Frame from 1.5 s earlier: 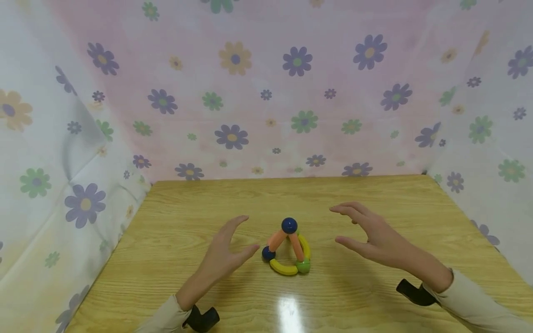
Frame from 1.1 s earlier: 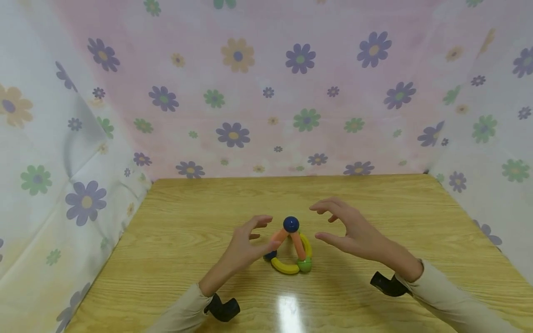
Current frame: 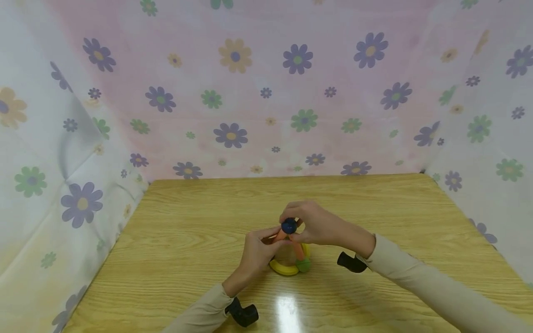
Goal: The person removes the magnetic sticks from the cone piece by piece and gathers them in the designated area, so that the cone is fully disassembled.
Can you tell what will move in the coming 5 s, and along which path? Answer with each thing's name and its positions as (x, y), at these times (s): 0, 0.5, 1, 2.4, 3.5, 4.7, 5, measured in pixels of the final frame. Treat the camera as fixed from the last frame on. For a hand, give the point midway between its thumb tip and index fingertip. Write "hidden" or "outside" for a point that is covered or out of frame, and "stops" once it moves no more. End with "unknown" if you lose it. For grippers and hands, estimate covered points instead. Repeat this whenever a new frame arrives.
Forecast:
dark blue magnetic ball: (289, 226) (289, 226) (288, 223) (324, 203) (335, 211) (338, 215) (336, 216)
left hand: (293, 234) (293, 235) (294, 234) (300, 238) stops
right hand: (289, 233) (289, 233) (288, 228) (324, 207) (337, 213) (338, 215) (341, 211)

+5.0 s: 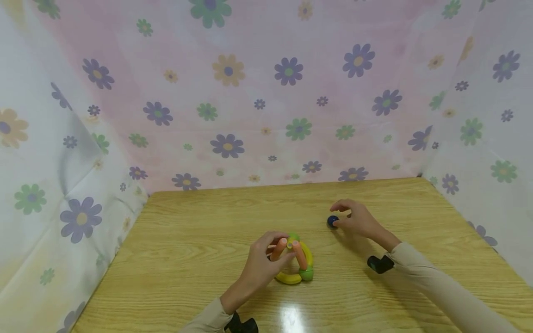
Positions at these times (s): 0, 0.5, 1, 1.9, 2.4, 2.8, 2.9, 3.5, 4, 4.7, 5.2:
straight yellow magnetic stick: (291, 243) (288, 246) (288, 246) (288, 246) (288, 246) (288, 246) (288, 246) (288, 246) (288, 246) (295, 236) (314, 238)
straight orange magnetic stick: (300, 255) (299, 256) (298, 255) (304, 260) (321, 266) (330, 277) (331, 279) (324, 298) (319, 307) (319, 307) (288, 314)
straight orange magnetic stick: (278, 249) (277, 248) (269, 248) (259, 254) (246, 261) (246, 266) (247, 268) (247, 267) (243, 260) (243, 260) (250, 240)
left hand: (298, 247) (290, 244) (280, 246) (267, 251) (252, 262) (253, 269) (254, 271) (270, 269) (286, 267) (302, 262) (304, 264)
right hand: (338, 217) (318, 232) (300, 245) (304, 257) (324, 267) (335, 280) (336, 283) (327, 300) (301, 261) (296, 240) (316, 241)

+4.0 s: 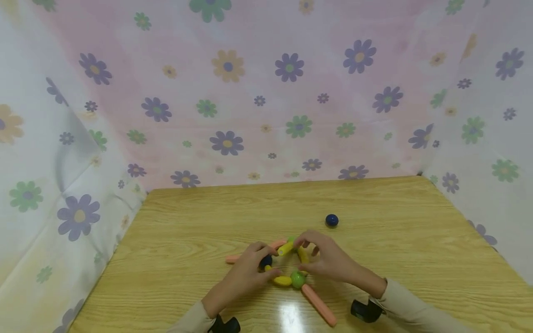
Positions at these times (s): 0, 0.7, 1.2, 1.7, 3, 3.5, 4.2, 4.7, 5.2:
straight yellow magnetic stick: (286, 248) (294, 234) (313, 236) (320, 253) (342, 244) (358, 233) (368, 217) stops
straight orange magnetic stick: (319, 304) (319, 304) (288, 313) (278, 313) stops
straight orange magnetic stick: (239, 260) (239, 260) (250, 239) (256, 234) stops
left hand: (286, 266) (302, 261) (304, 263) (309, 268) stops
right hand: (300, 260) (295, 238) (315, 239) (324, 255) (343, 246) (357, 237) (366, 220) (368, 218) (371, 217)

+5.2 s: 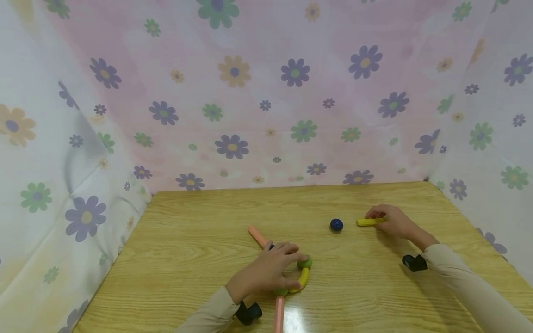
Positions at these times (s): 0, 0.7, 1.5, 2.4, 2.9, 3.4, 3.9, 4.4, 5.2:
straight orange magnetic stick: (279, 317) (292, 316) (317, 314) (325, 283) (322, 276) (323, 271) (324, 272) (329, 267) (355, 257)
straight orange magnetic stick: (259, 238) (252, 243) (238, 265) (241, 296) (242, 315) (254, 320) (258, 319) (261, 320) (268, 322)
ring of curved magnetic sticks and balls: (286, 270) (287, 268) (283, 271) (278, 277) (277, 277) (281, 283) stops
left hand: (311, 274) (310, 268) (305, 262) (294, 260) (299, 269) (304, 286) stops
right hand: (376, 223) (378, 219) (357, 235) (327, 276) (322, 278) (324, 274) (325, 275) (329, 269) (355, 259)

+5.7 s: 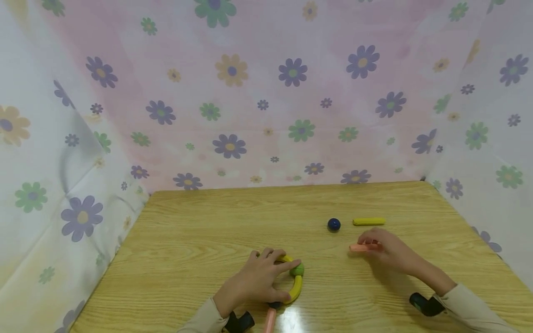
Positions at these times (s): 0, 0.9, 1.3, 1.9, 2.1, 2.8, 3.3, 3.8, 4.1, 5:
straight orange magnetic stick: (366, 248) (377, 238) stops
straight orange magnetic stick: (270, 322) (275, 323) (279, 324) (280, 324) (291, 325) (315, 317) (325, 299) (325, 290) (323, 278) (324, 273)
ring of curved magnetic sticks and balls: (280, 279) (281, 279) (282, 279) (281, 278) (282, 278) (280, 277) (280, 280) (279, 285) (279, 285) (283, 290)
left hand: (302, 281) (304, 277) (305, 273) (300, 276) (301, 277) (302, 270) (299, 270) (296, 272) (305, 279) (310, 292)
right hand: (365, 248) (379, 238) (382, 236) (382, 234) (380, 233) (360, 243) (337, 266) (322, 288) (322, 280) (325, 277)

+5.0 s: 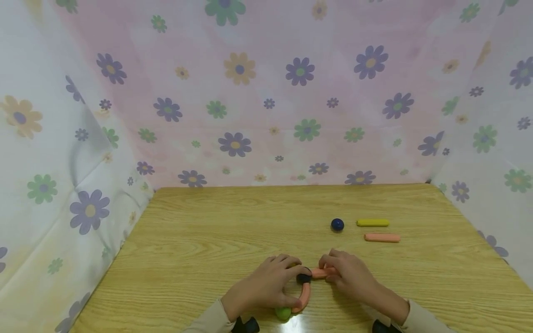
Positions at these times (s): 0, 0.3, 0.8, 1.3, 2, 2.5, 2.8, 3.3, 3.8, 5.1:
straight orange magnetic stick: (327, 273) (338, 261) (363, 253) (378, 249) (390, 253) stops
ring of curved magnetic sticks and balls: (286, 289) (285, 288) (284, 289) (284, 288) (285, 288) (287, 288) (291, 295) (296, 296) (297, 297) (303, 290)
left hand: (313, 291) (311, 291) (311, 291) (311, 291) (311, 289) (308, 279) (304, 275) (299, 272) (299, 273) (290, 264)
right hand: (328, 277) (340, 264) (362, 256) (377, 251) (391, 254) (390, 249) (377, 248) (344, 258) (314, 272) (324, 265)

